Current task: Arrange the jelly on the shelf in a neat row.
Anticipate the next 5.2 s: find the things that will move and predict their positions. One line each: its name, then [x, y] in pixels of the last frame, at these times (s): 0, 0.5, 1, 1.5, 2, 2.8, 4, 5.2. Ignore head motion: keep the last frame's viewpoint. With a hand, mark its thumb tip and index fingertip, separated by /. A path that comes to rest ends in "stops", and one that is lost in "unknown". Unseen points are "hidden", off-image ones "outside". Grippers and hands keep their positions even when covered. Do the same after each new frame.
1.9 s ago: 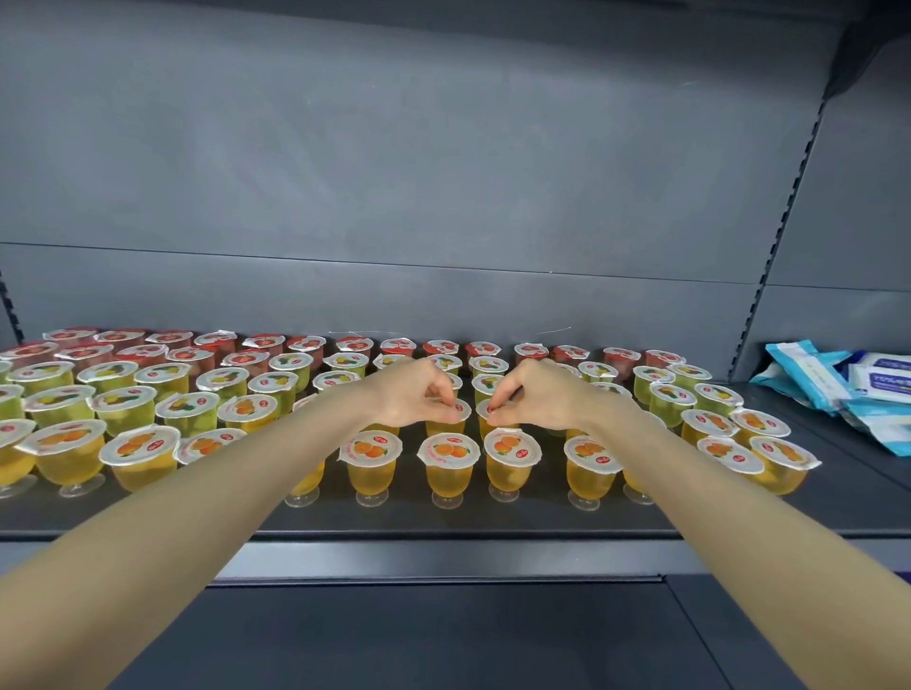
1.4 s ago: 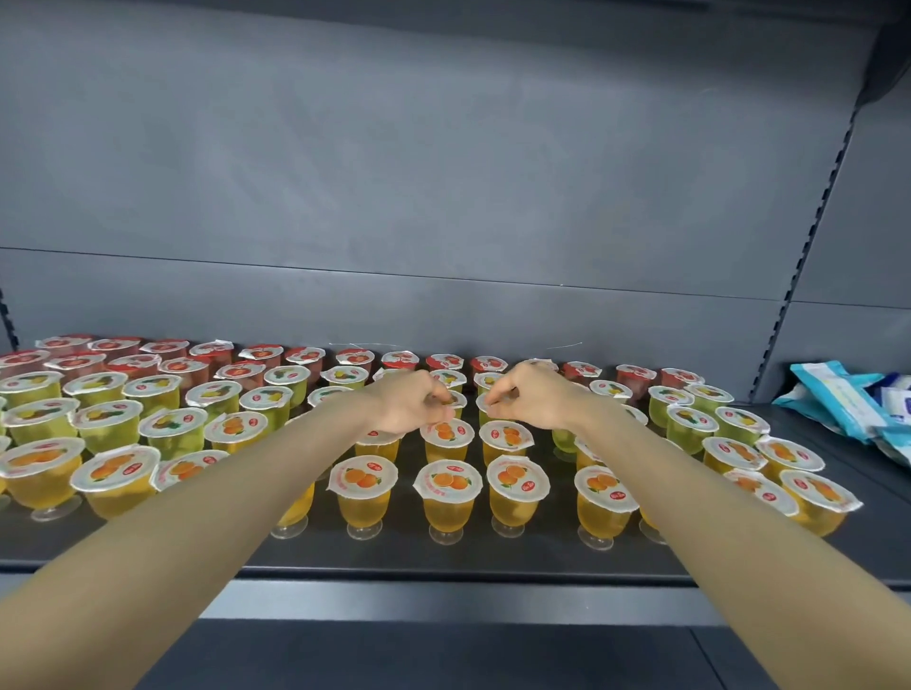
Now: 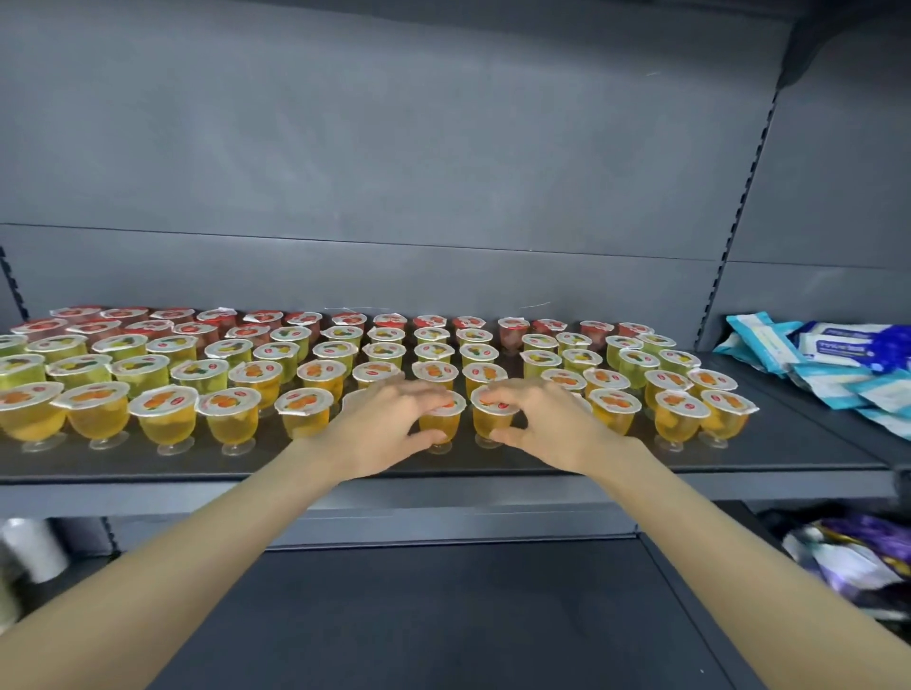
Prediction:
left hand: [448, 429]/[460, 390] [447, 420]/[462, 382] [444, 421]/[457, 384] [450, 424]/[465, 385] [514, 324]/[521, 290] [550, 339]/[544, 333] [531, 336]/[527, 332] [537, 355]/[535, 347]
right hand: [489, 428]/[472, 387] [494, 423]/[476, 392] [496, 425]/[477, 395] [497, 432]/[485, 385] [570, 335]/[563, 305] [568, 336]/[563, 326] [560, 337]/[551, 334] [566, 352]/[556, 345]

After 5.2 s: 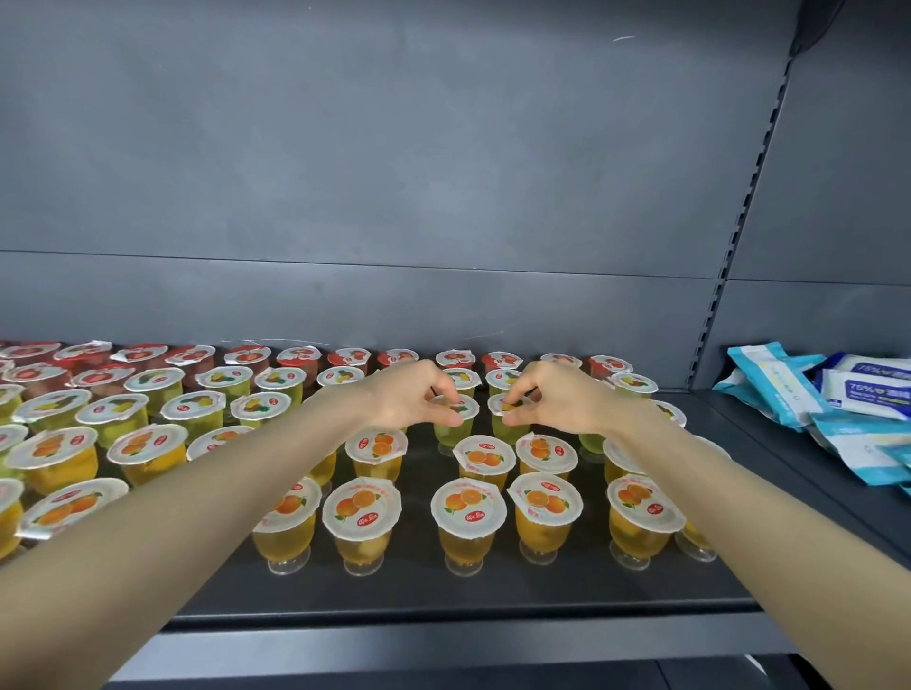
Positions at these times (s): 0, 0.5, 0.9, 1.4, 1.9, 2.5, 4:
orange jelly cup: [484, 461] [484, 461] [484, 461] [484, 461] [488, 459] [461, 449] [479, 451]
orange jelly cup: [547, 458] [547, 458] [547, 458] [547, 458] [539, 455] [520, 450] [527, 466]
left hand: [462, 413]/[467, 399] [470, 413]/[471, 398] [469, 413]/[470, 400] [490, 409]/[490, 388] [509, 460]/[505, 447] [477, 445]/[478, 435] [479, 580]/[488, 510]
right hand: [503, 409]/[494, 396] [509, 409]/[497, 395] [509, 410]/[498, 397] [518, 416]/[507, 379] [524, 456]/[517, 447] [510, 443]/[501, 432] [527, 563]/[515, 481]

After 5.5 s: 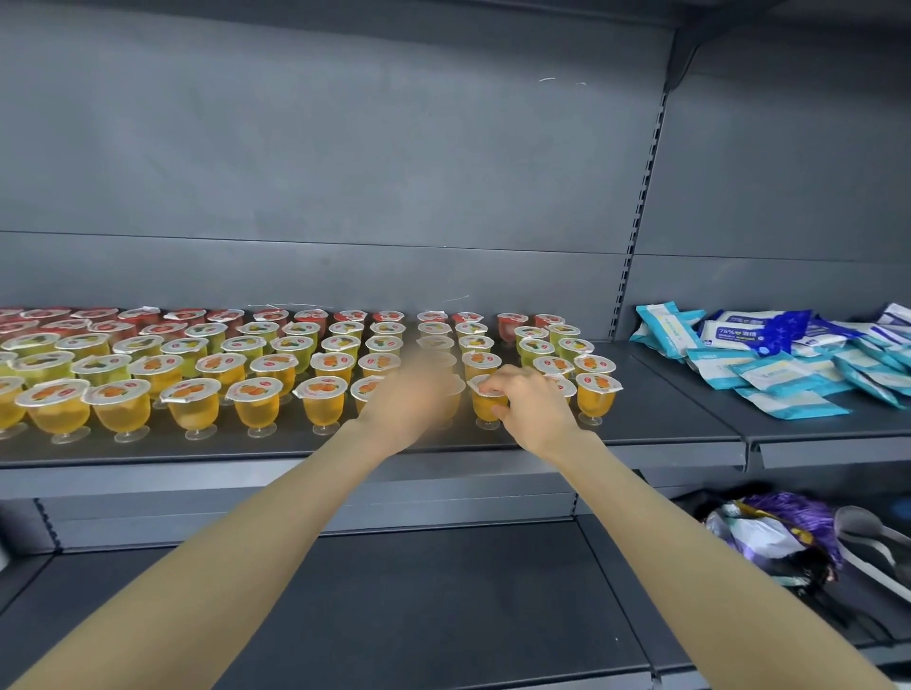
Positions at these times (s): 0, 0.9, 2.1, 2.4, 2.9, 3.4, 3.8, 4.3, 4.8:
left hand: [443, 401]/[452, 371] [448, 385]/[459, 351] [549, 327]/[538, 323] [544, 330]/[539, 330] [538, 329]/[533, 327] [530, 328]/[523, 325] [529, 329]/[520, 330] [529, 328]/[520, 331] [547, 337]/[542, 331]
right hand: [496, 404]/[477, 378] [497, 401]/[487, 364] [563, 325]/[559, 318] [555, 328]/[555, 328] [552, 329]/[550, 327] [550, 329]/[550, 327] [551, 329]/[545, 327] [553, 330]/[547, 328] [565, 332]/[559, 319]

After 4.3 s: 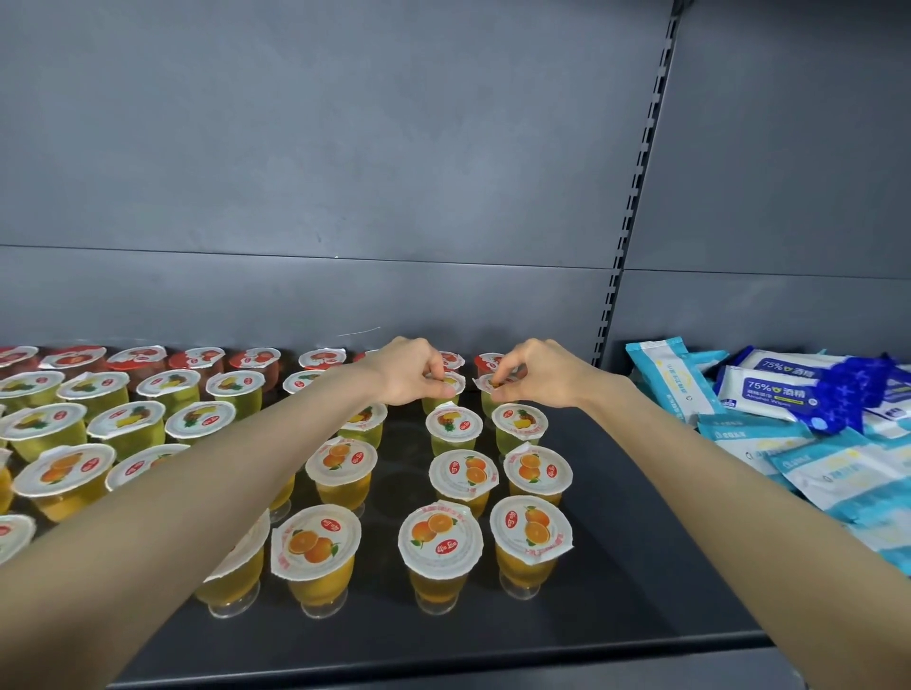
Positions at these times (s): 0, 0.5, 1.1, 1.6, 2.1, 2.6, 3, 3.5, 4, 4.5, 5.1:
orange jelly cup: [463, 481] [463, 481] [463, 481] [463, 481] [463, 481] [463, 481] [467, 482] [444, 471] stops
orange jelly cup: [537, 477] [537, 477] [537, 477] [537, 477] [537, 477] [537, 477] [526, 473] [514, 467] stops
left hand: [455, 386]/[445, 387] [465, 415]/[465, 398] [454, 426]/[458, 410] [458, 424]/[455, 410] [455, 424]/[452, 408] [490, 470]/[488, 446] [487, 478]/[491, 460] [464, 466]/[463, 452] [460, 463]/[460, 442] [432, 578]/[463, 517] [451, 568]/[469, 509]
right hand: [491, 390]/[485, 383] [498, 404]/[495, 377] [502, 418]/[491, 407] [503, 419]/[490, 409] [503, 420]/[490, 410] [512, 448]/[506, 406] [509, 474]/[499, 462] [501, 465]/[487, 453] [503, 467]/[492, 445] [526, 573]/[502, 527] [537, 555]/[511, 509]

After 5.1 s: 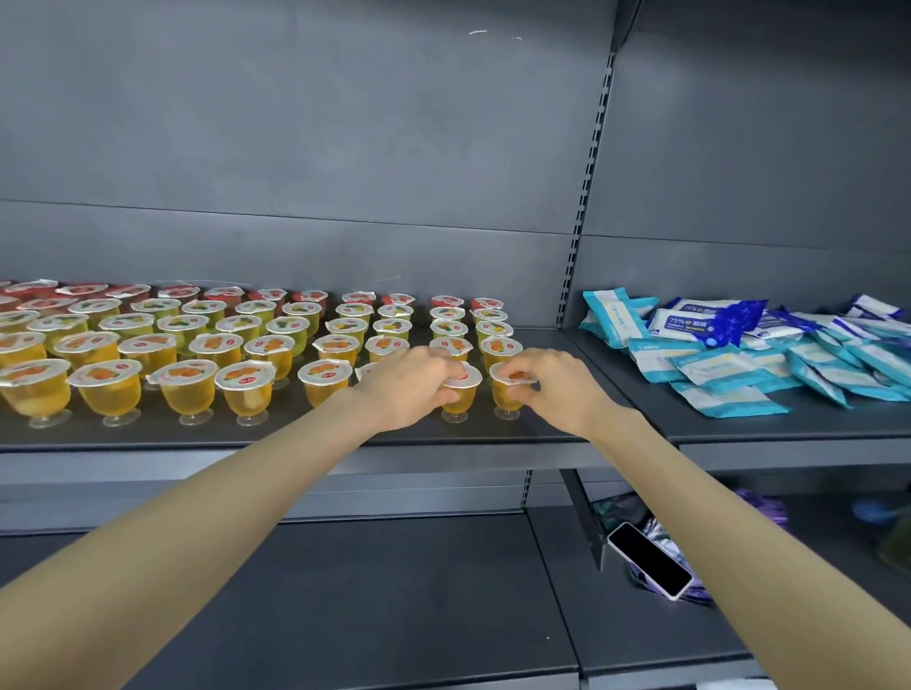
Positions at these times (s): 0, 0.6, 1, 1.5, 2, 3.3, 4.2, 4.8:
left hand: [460, 387]/[469, 362] [460, 338]/[460, 323] [462, 347]/[465, 343] [455, 324]/[457, 317] [466, 331]/[469, 323] [464, 393]/[474, 361] [462, 392]/[472, 359] [407, 337]/[414, 301]
right hand: [510, 388]/[495, 367] [496, 337]/[493, 317] [490, 345]/[486, 343] [490, 322]/[486, 311] [483, 327]/[477, 324] [511, 390]/[497, 364] [514, 393]/[498, 363] [474, 349]/[471, 307]

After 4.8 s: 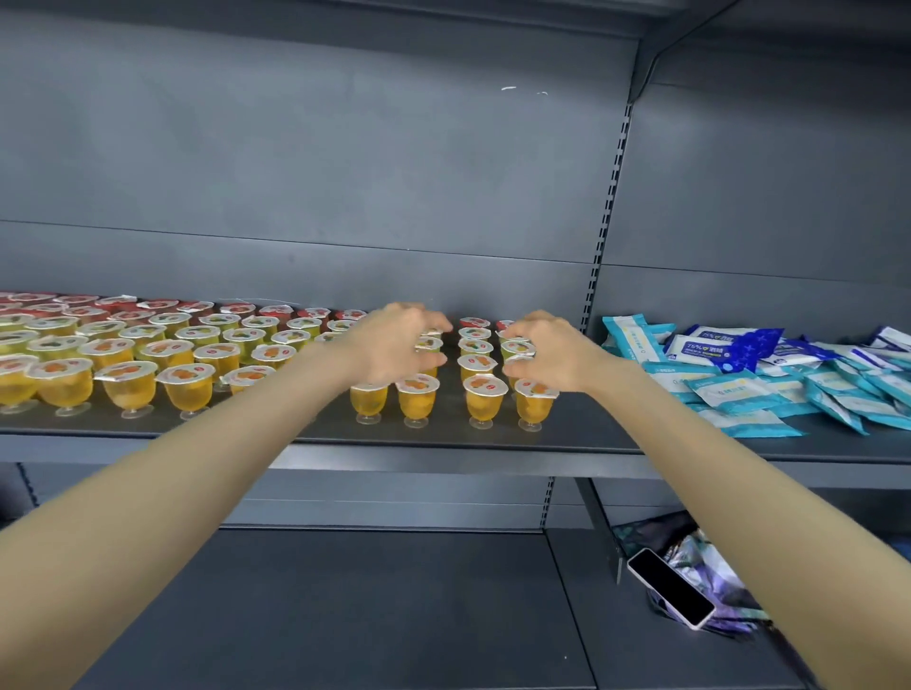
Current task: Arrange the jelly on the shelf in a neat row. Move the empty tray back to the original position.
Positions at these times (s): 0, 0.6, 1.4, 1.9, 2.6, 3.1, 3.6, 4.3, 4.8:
left hand: [446, 350]/[452, 319] [121, 359]/[143, 299] [118, 639]/[137, 589] outside outside outside outside unknown
right hand: [503, 363]/[501, 327] [273, 367]/[297, 308] [238, 650]/[267, 598] outside outside outside outside unknown

